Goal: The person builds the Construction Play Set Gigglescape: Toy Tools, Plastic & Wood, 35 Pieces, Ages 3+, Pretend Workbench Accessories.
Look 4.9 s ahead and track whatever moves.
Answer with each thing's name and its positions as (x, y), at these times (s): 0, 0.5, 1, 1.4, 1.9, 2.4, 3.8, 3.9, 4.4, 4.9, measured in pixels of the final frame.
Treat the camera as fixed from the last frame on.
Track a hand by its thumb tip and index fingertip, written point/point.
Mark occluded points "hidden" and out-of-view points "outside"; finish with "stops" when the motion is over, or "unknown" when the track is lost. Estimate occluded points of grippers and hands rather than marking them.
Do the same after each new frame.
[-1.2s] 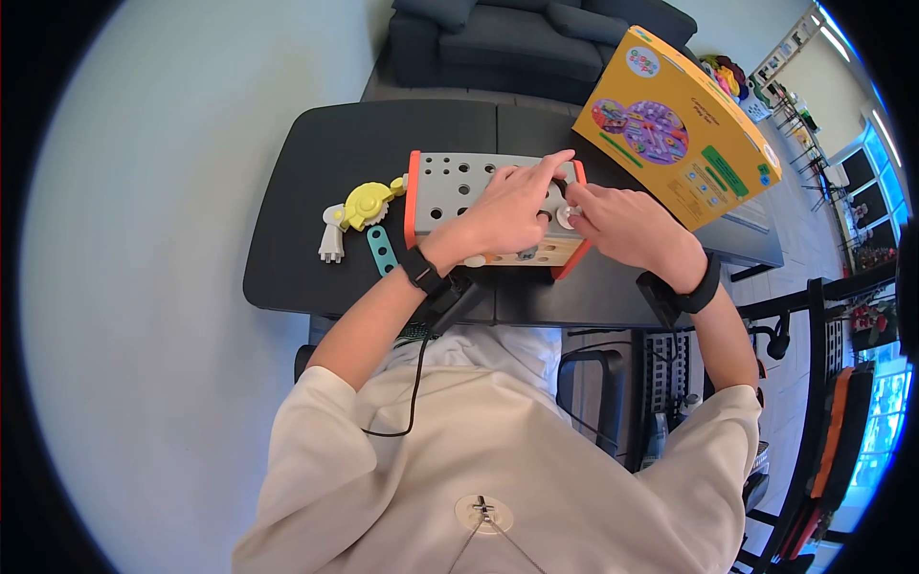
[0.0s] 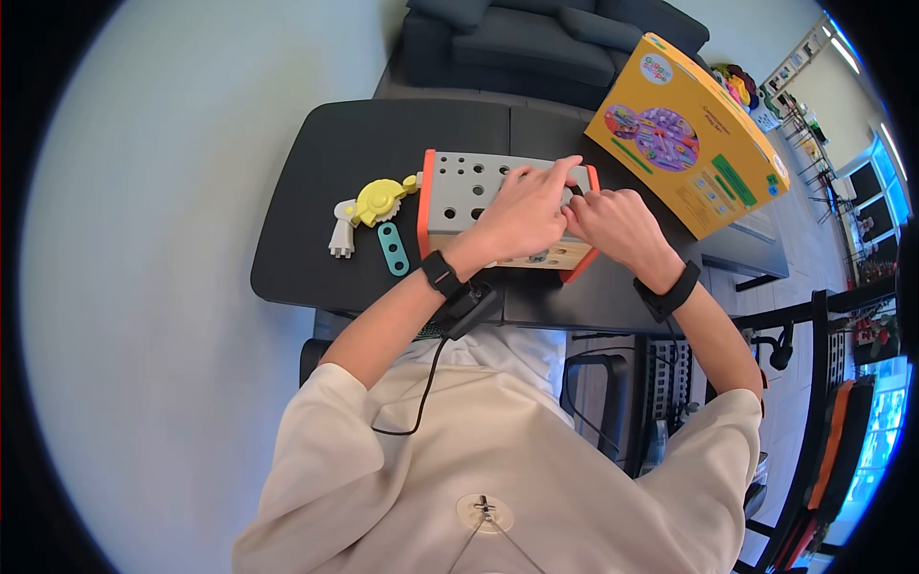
teal three-hole strip: (392, 248) (392, 248) (390, 250) (415, 304) (456, 223) (455, 208) stops
yellow toy circular saw: (376, 202) (376, 202) (376, 202) (376, 202) (376, 202) (385, 197) (459, 113) (456, 117) (455, 138) (455, 148)
left hand: (551, 210)/(575, 157) (517, 180)/(532, 145) (389, 281)/(387, 250) (402, 316)/(406, 300) (429, 229)/(444, 207) (382, 206)/(378, 175) (442, 131)/(437, 93) (446, 132)/(443, 94) (459, 137)/(449, 106) (459, 149)/(450, 114)
right hand: (564, 207)/(592, 213) (567, 203)/(589, 214) (563, 203)/(594, 211) (549, 227)/(573, 233) (473, 244)/(489, 210) (474, 228)/(488, 204) (493, 195)/(502, 163) (502, 177)/(509, 150) (482, 143)/(478, 110) (483, 138)/(470, 115)

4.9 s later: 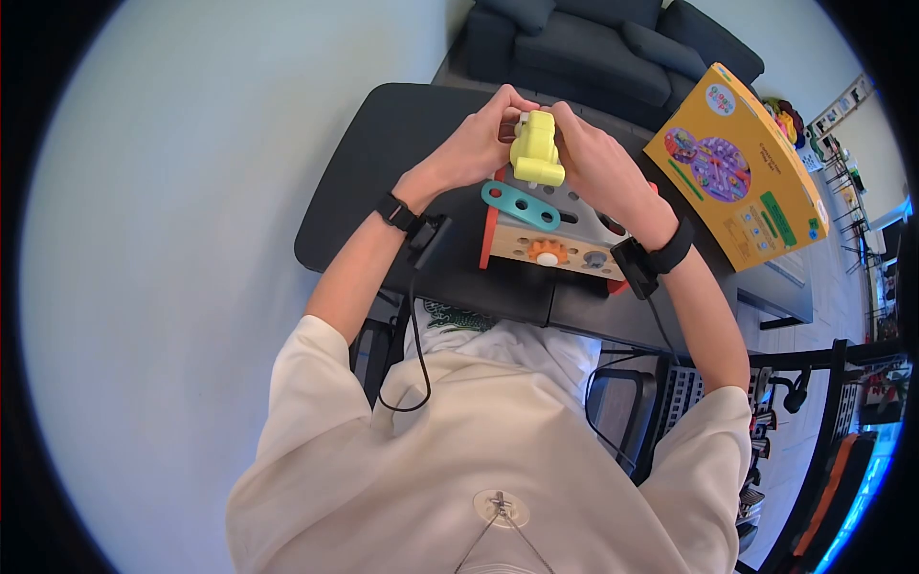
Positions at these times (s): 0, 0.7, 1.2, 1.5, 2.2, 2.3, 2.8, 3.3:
yellow toy circular saw: (536, 146) (531, 168) (526, 178) (533, 152) (561, 154) stops
black handheld device: (719, 318) (719, 318) (719, 318) (719, 318) (719, 318) (719, 318) (724, 312) (831, 248)
left hand: (537, 147)/(531, 112) (527, 148)/(528, 115) (509, 151)/(530, 112) (503, 148)/(530, 111) (485, 125)/(501, 73) (465, 113)/(473, 59) (433, 81)/(447, 32) (665, 153)/(721, 103)
right hand: (562, 141)/(553, 117) (543, 129)/(551, 117) (538, 171)/(551, 115) (565, 103)/(551, 105) (724, 278)/(736, 281) (724, 307)/(741, 312) (717, 324)/(733, 323) (786, 253)/(823, 233)

